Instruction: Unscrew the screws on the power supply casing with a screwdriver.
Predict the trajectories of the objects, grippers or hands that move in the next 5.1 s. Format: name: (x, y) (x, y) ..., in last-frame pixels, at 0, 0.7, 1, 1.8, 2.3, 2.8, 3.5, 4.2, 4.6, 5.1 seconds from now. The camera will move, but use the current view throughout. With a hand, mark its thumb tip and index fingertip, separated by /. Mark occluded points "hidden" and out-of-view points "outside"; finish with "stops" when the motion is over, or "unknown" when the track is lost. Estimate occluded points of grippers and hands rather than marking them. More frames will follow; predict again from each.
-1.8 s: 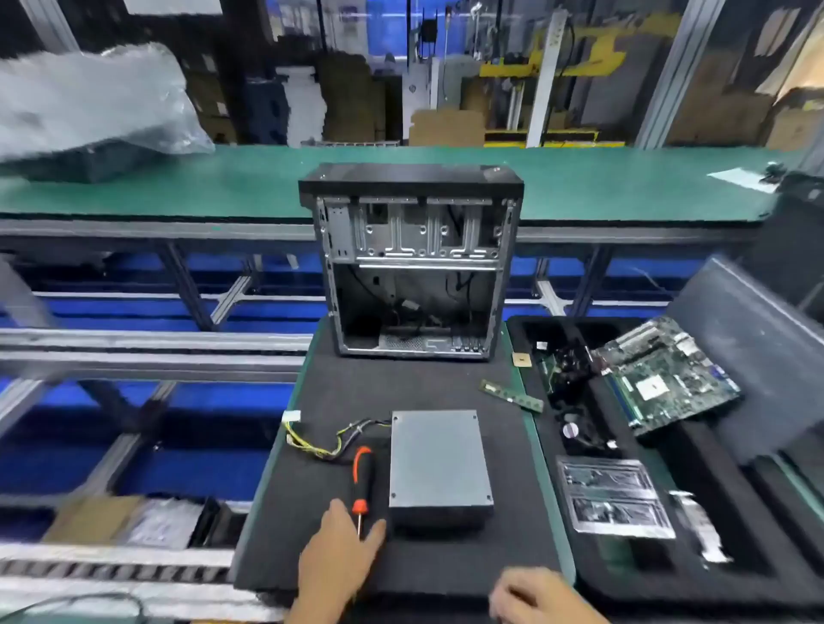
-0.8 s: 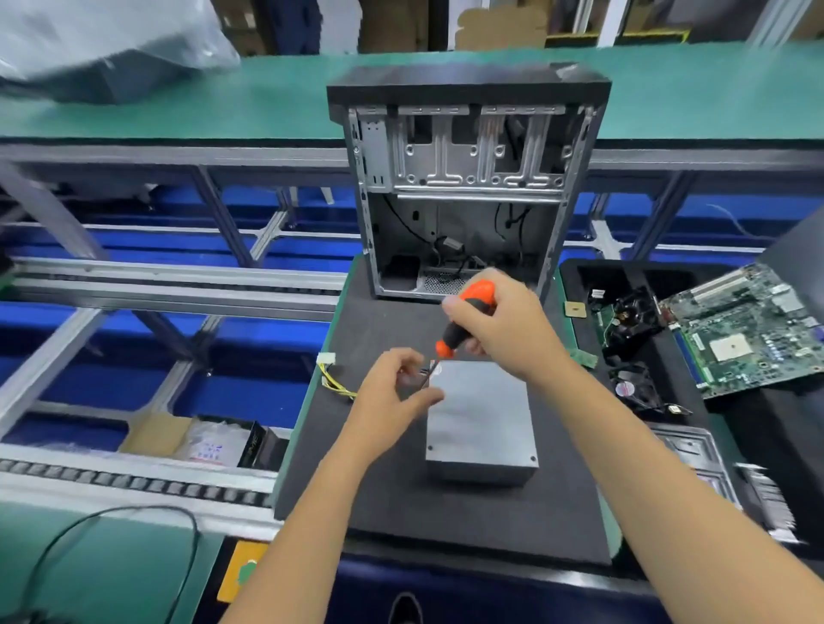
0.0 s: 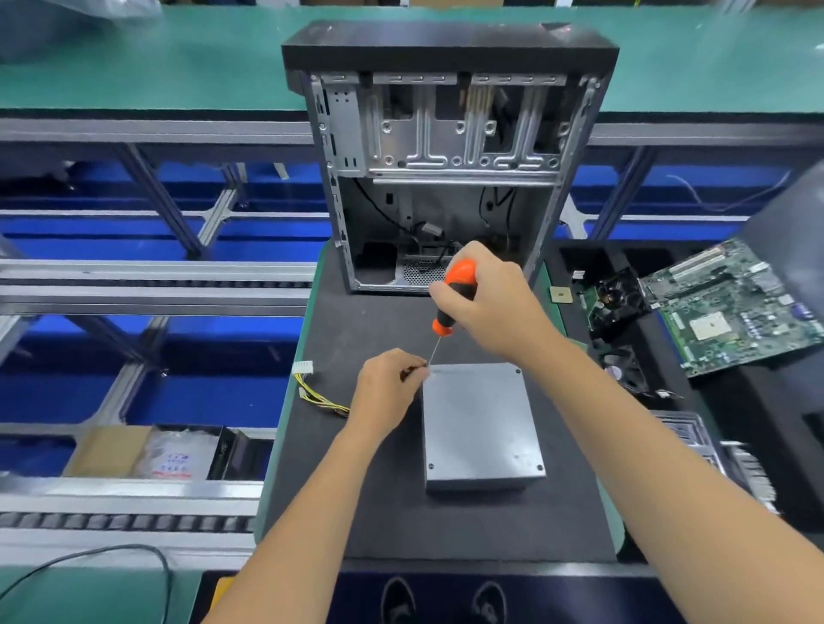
orange and black screwdriver: (449, 311) (440, 308) (440, 310) (434, 315) (441, 315) (426, 317) (428, 324) (438, 316) (439, 321) (437, 326)
right hand: (433, 280)/(451, 278) (418, 282)/(438, 274) (414, 282)/(442, 275) (419, 300)/(437, 284) (443, 309)/(427, 303) (397, 290)/(428, 287) (410, 294)/(415, 279) (402, 270)/(433, 271) (410, 268)/(430, 268) (414, 289)/(422, 281)

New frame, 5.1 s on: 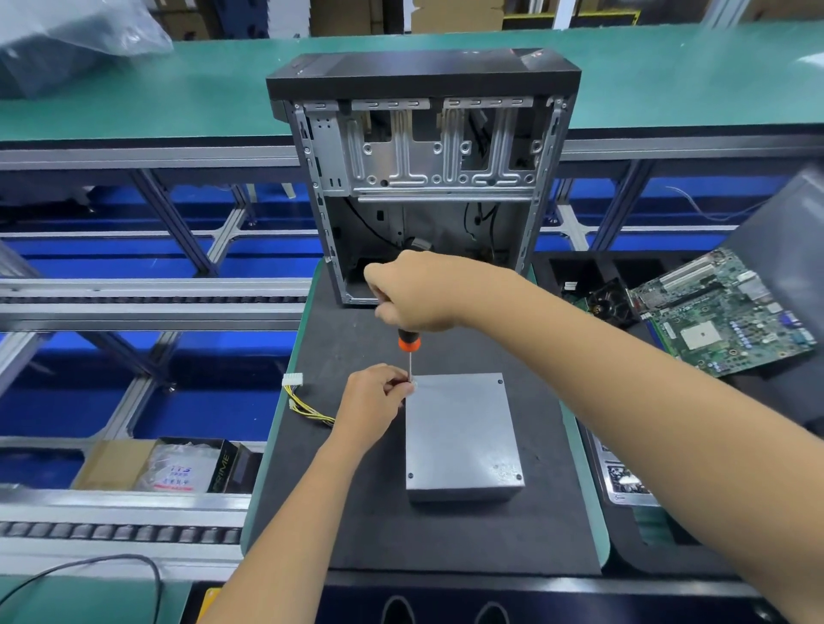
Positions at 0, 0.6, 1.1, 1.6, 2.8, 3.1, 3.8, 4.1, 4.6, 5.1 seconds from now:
orange and black screwdriver: (408, 336) (402, 340) (416, 339) (417, 335) (414, 335) (417, 328) (416, 338) (411, 333) (439, 296) (462, 318)
left hand: (409, 384)/(412, 381) (410, 384)/(413, 384) (410, 385)/(414, 383) (412, 384)/(416, 383) (411, 384)/(415, 383) (412, 383)/(414, 384) (413, 380)/(410, 387) (412, 376)/(406, 387) (358, 373)/(369, 370) (358, 380)/(362, 381)
right hand: (385, 301)/(393, 293) (400, 325)/(384, 315) (378, 294)/(407, 290) (396, 289)/(404, 285) (392, 299)/(394, 290) (389, 281)/(399, 278) (377, 308)/(406, 296) (401, 320)/(401, 297) (433, 270)/(442, 265) (453, 297)/(464, 291)

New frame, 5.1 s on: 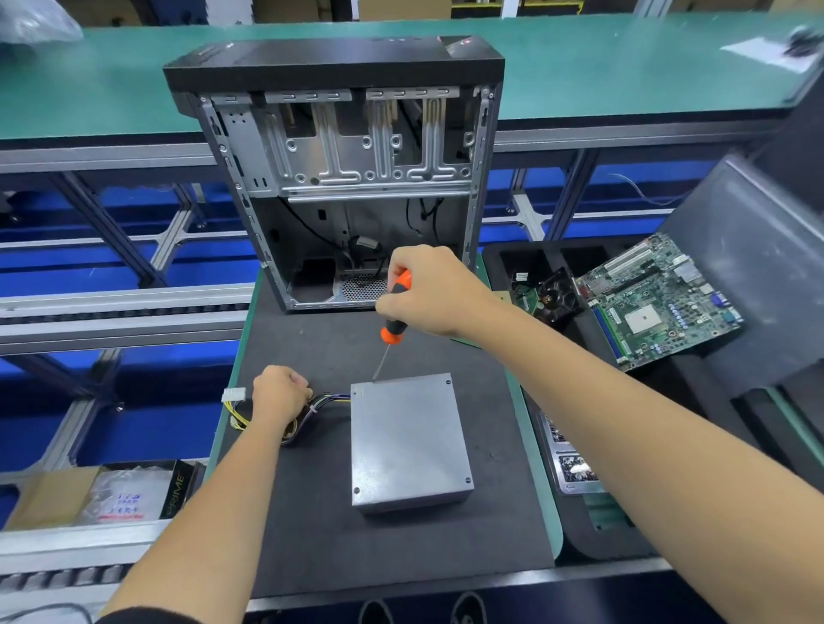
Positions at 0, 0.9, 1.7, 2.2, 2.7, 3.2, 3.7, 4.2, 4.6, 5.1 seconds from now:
orange and black screwdriver: (395, 324) (474, 319) (464, 323) (450, 330) (452, 327) (454, 335) (463, 330) (468, 331) (469, 330) (464, 335)
left hand: (304, 391)/(308, 393) (445, 376)/(448, 375) (448, 379)/(448, 381) (453, 380)/(446, 383) (454, 380)/(445, 383) stops
right hand: (384, 303)/(396, 295) (458, 292)/(479, 283) (437, 286)/(477, 283) (432, 315)/(441, 301) (456, 320)/(448, 309) (437, 310)/(440, 296) (437, 293)/(447, 279) (446, 293)/(454, 288) (446, 280)/(454, 283) (439, 296)/(453, 292)

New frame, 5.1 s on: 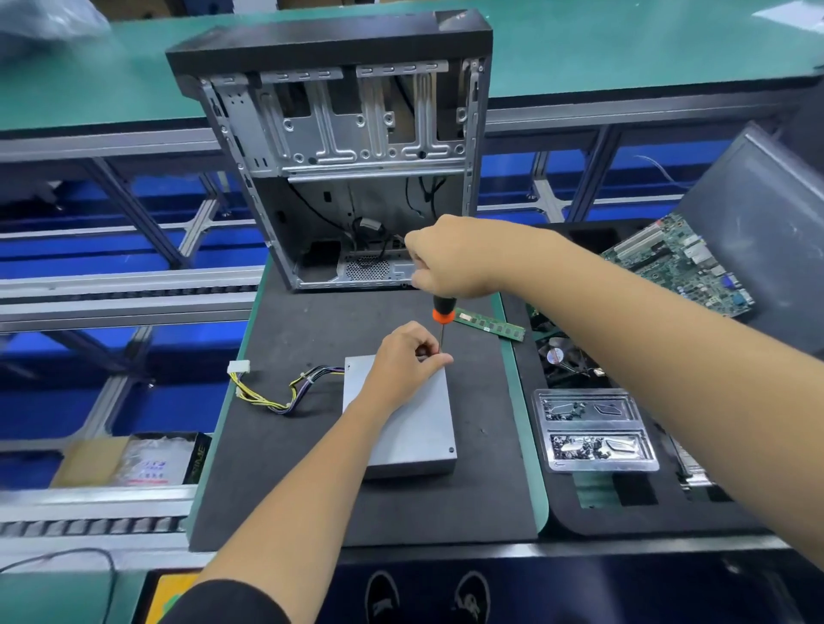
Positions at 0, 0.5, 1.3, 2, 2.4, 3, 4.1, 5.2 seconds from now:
right hand: (419, 267)/(434, 264) (411, 264)/(437, 266) (397, 271)/(438, 268) (402, 263)/(440, 262) (410, 291)/(426, 272) (406, 271)/(446, 267) (426, 273)/(429, 263) (436, 277)/(438, 263)

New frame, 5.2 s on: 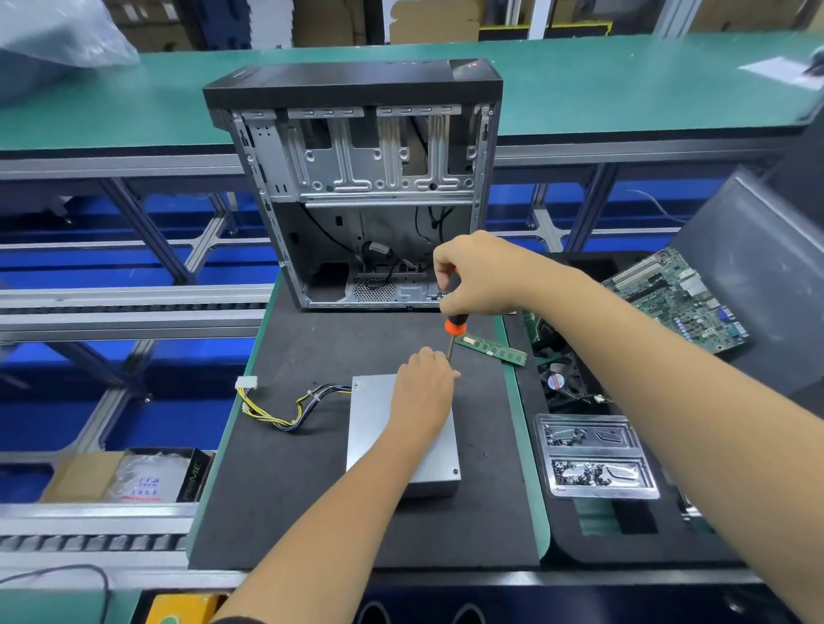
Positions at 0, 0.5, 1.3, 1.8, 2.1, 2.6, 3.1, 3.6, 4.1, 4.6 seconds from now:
left hand: (456, 363)/(436, 364) (455, 364)/(433, 370) (444, 376)/(444, 378) (442, 376)/(441, 377) (443, 378)/(441, 381) (442, 375)/(442, 378) stops
right hand: (446, 302)/(448, 289) (446, 302)/(454, 288) (443, 300)/(454, 284) (440, 291)/(453, 280) (425, 291)/(444, 292) (419, 274)/(441, 272) (420, 283)/(442, 280) (431, 288)/(441, 285) (437, 306)/(438, 294) (444, 301)/(449, 292)

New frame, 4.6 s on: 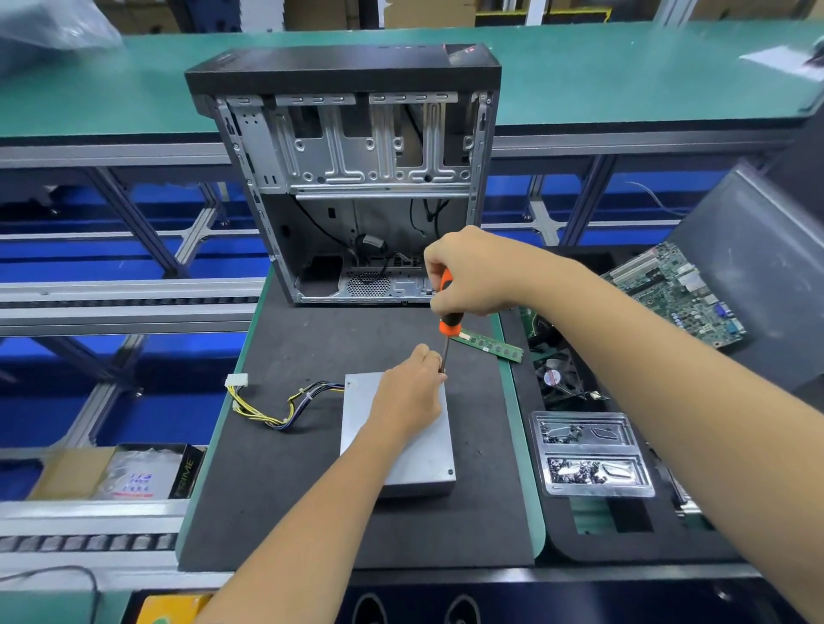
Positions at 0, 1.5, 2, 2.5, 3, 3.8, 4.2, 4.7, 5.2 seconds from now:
orange and black screwdriver: (452, 318) (360, 354) (361, 360) (349, 413) (328, 419) (316, 437) (329, 433) (306, 444) (316, 437)
left hand: (437, 372)/(432, 374) (284, 366)/(294, 366) (300, 364)/(308, 325) (345, 438)/(349, 445) (337, 480)/(339, 480) (341, 479)/(339, 483) (347, 481)/(337, 490) (346, 483)/(328, 483) (349, 485)/(322, 482)
right hand: (439, 299)/(444, 290) (373, 369)/(373, 360) (370, 376)/(378, 367) (341, 401)/(355, 388) (315, 404)/(333, 387) (308, 410)/(321, 405) (309, 399)/(339, 403) (290, 451)/(308, 410) (321, 417)/(304, 400)

